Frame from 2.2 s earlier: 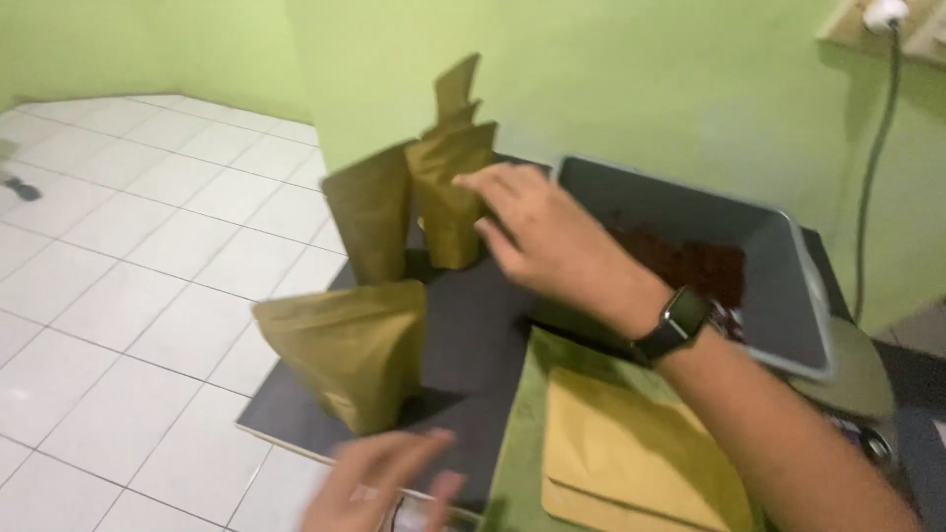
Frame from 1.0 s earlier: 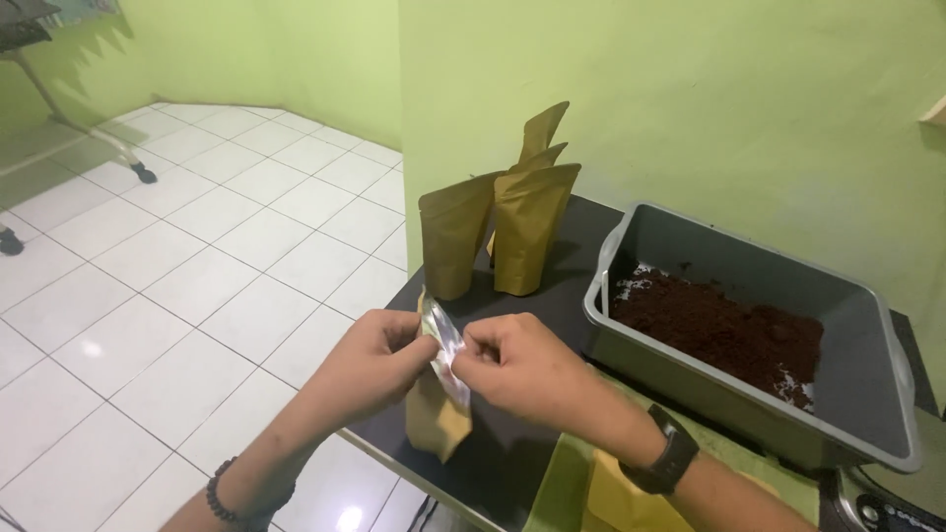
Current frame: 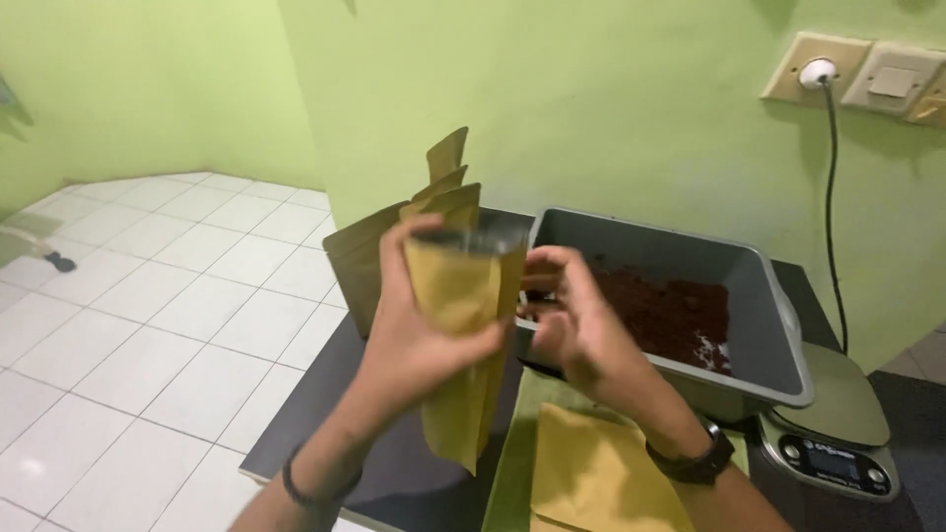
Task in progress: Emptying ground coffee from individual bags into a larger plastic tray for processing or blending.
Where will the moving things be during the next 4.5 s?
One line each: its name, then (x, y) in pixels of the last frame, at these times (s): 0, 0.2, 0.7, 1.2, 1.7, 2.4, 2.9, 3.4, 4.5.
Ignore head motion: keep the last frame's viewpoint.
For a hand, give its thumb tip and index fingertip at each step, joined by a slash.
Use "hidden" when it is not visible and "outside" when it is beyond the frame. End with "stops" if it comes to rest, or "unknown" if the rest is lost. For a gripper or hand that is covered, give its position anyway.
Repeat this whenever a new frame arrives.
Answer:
kraft paper coffee pouch: (466, 340) (539, 306) (686, 247) (723, 213) (726, 227) (714, 228) (715, 227) (717, 216) (703, 201)
left hand: (508, 332)/(446, 224) (615, 260)/(536, 183) (710, 292)/(678, 195) (747, 238)/(706, 150) (697, 204)/(700, 187) (690, 195)/(692, 187) (689, 190)/(683, 173) (676, 180)/(678, 170) (680, 211)/(682, 184)
right hand: (533, 315)/(518, 283) (539, 357)/(504, 319) (723, 212)/(637, 226) (768, 234)/(774, 204) (794, 216)/(786, 219) (786, 215)/(770, 216) (770, 215)/(770, 212) (773, 217)/(770, 216) (734, 221)/(737, 205)

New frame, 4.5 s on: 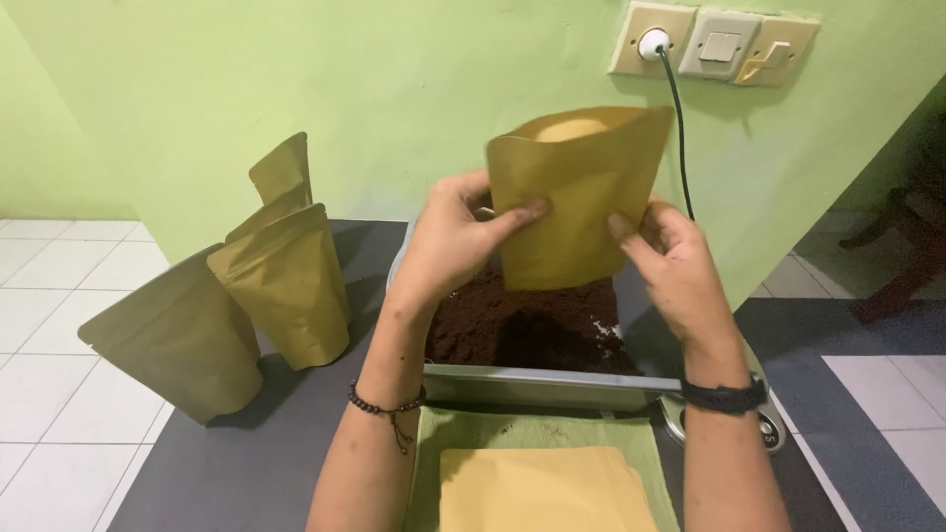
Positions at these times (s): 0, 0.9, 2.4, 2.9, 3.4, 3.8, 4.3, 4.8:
kraft paper coffee pouch: (571, 199) (562, 221) (568, 257) (586, 251) (587, 221) (587, 216) (570, 235) (567, 247)
left hand: (548, 218)/(545, 184) (523, 215)/(526, 204) (505, 230)/(512, 215) (519, 228)/(521, 216) (521, 242)/(517, 227) (522, 242)/(527, 232) (526, 231)/(525, 215) (506, 236)/(517, 223)
right hand: (605, 218)/(606, 199) (593, 242)/(590, 191) (615, 215)/(606, 186) (608, 194)/(607, 184) (628, 210)/(619, 191) (612, 229)/(598, 209) (606, 254)/(595, 242) (634, 218)/(624, 218)

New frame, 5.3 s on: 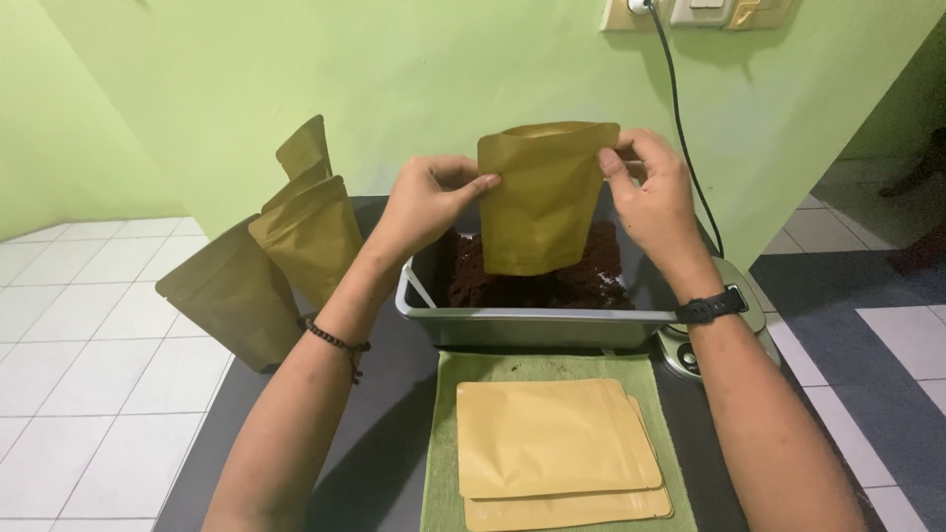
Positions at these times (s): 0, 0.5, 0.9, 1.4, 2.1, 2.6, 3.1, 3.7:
kraft paper coffee pouch: (541, 199) (543, 183) (501, 246) (548, 424) stops
kraft paper coffee pouch: (234, 293) (234, 293) (234, 293) (234, 293) (225, 351) (287, 436) (286, 433) (288, 419)
left hand: (500, 181)/(498, 161) (516, 167)/(512, 155) (429, 218)/(410, 199) (470, 429)/(439, 369) (204, 347)/(188, 363) (282, 402)/(298, 399) (272, 376)/(284, 392) (249, 358)/(219, 402)
right hand: (605, 146)/(604, 157) (573, 138)/(567, 139) (621, 314)/(635, 254) (578, 528)/(572, 472) (444, 500)/(420, 425) (311, 445)/(272, 369) (325, 418)/(281, 374) (355, 375)/(312, 394)

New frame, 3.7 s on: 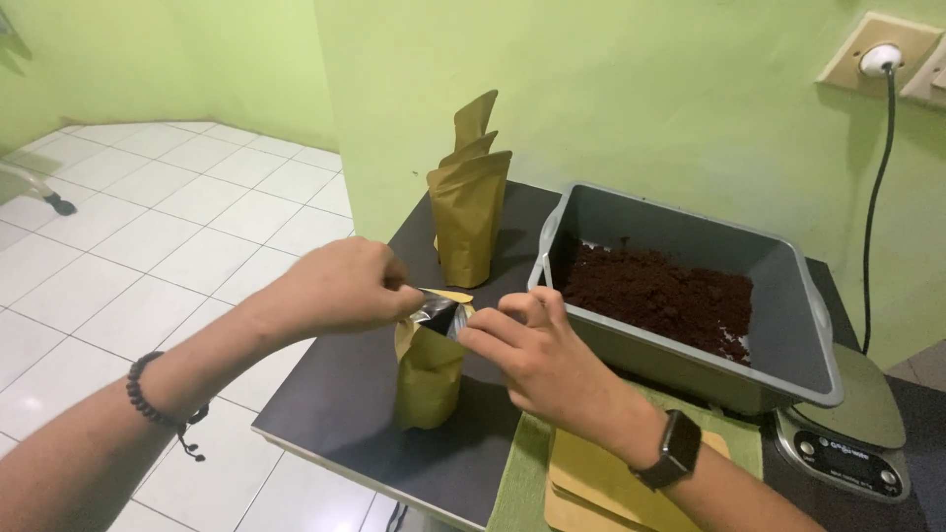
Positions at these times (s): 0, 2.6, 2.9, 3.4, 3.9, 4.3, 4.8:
kraft paper coffee pouch: (430, 362) (708, 184) (710, 198) (733, 217) (785, 207) (765, 201) (765, 202)
left hand: (419, 297)/(386, 325) (710, 230)/(739, 223) (717, 256)/(740, 237) (751, 244)/(787, 244) (785, 206)/(762, 154) (743, 166)/(754, 149) (745, 172)/(758, 153)
right hand: (502, 345)/(461, 348) outside outside (839, 189)/(848, 169) (884, 202)/(920, 189) (846, 194)/(853, 172) (823, 192)/(821, 183)

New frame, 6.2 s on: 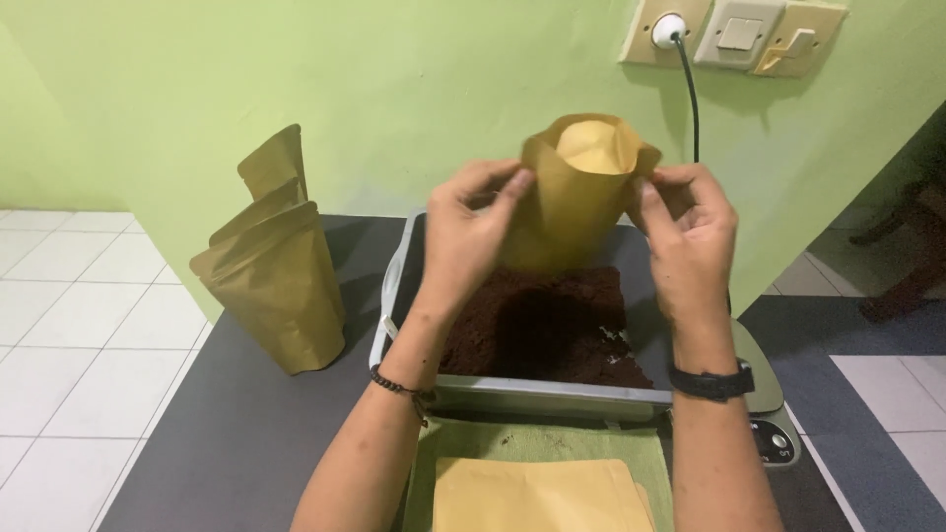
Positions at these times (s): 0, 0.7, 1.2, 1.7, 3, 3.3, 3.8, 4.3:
kraft paper coffee pouch: (576, 192) (564, 235) (561, 229) (545, 228) (559, 521) stops
kraft paper coffee pouch: (281, 291) (281, 291) (281, 291) (281, 291) (280, 309) (284, 335) outside outside
left hand: (528, 177)/(528, 166) (540, 184)/(533, 156) (549, 191)/(540, 178) (516, 207)/(499, 179) (249, 277)/(199, 257) (253, 301)/(240, 310) outside (256, 493)/(249, 521)
right hand: (638, 193)/(635, 182) (642, 192)/(647, 189) (609, 174)/(591, 172) (582, 237)/(575, 206) outside outside outside/(243, 475) (310, 505)/(274, 486)

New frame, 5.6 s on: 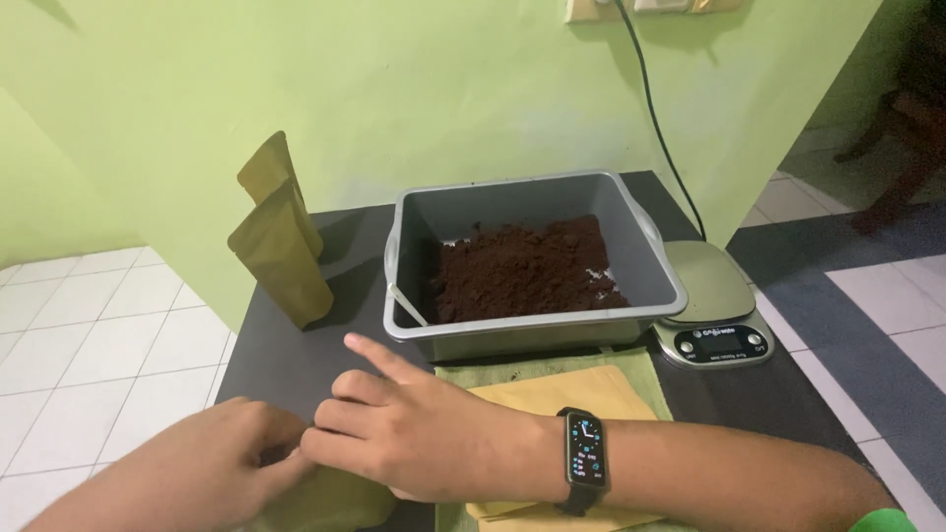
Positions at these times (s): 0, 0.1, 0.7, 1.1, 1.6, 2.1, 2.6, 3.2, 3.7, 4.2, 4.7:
kraft paper coffee pouch: (337, 502) (328, 509) (334, 433) (370, 348) (470, 173) (527, 155) (532, 156) (534, 149) (541, 142) (532, 159) (538, 158)
left hand: (311, 453)/(249, 472) (313, 464)/(256, 478) (283, 500)/(300, 381) (391, 406)/(387, 343) (484, 199)/(523, 188) (528, 170)/(573, 167) (498, 119)/(497, 112) (496, 108)/(498, 101) (494, 108)/(493, 103) (521, 110)/(510, 100) (491, 116)/(491, 117)
right hand: (360, 417)/(326, 440) (360, 426)/(332, 444) (407, 396)/(352, 405) (464, 308)/(428, 302) (560, 139)/(549, 116) (582, 75)/(552, 66) (585, 83)/(562, 71) (586, 72)/(569, 72) (590, 63)/(568, 73) (569, 66)/(555, 87) (582, 78)/(577, 90)

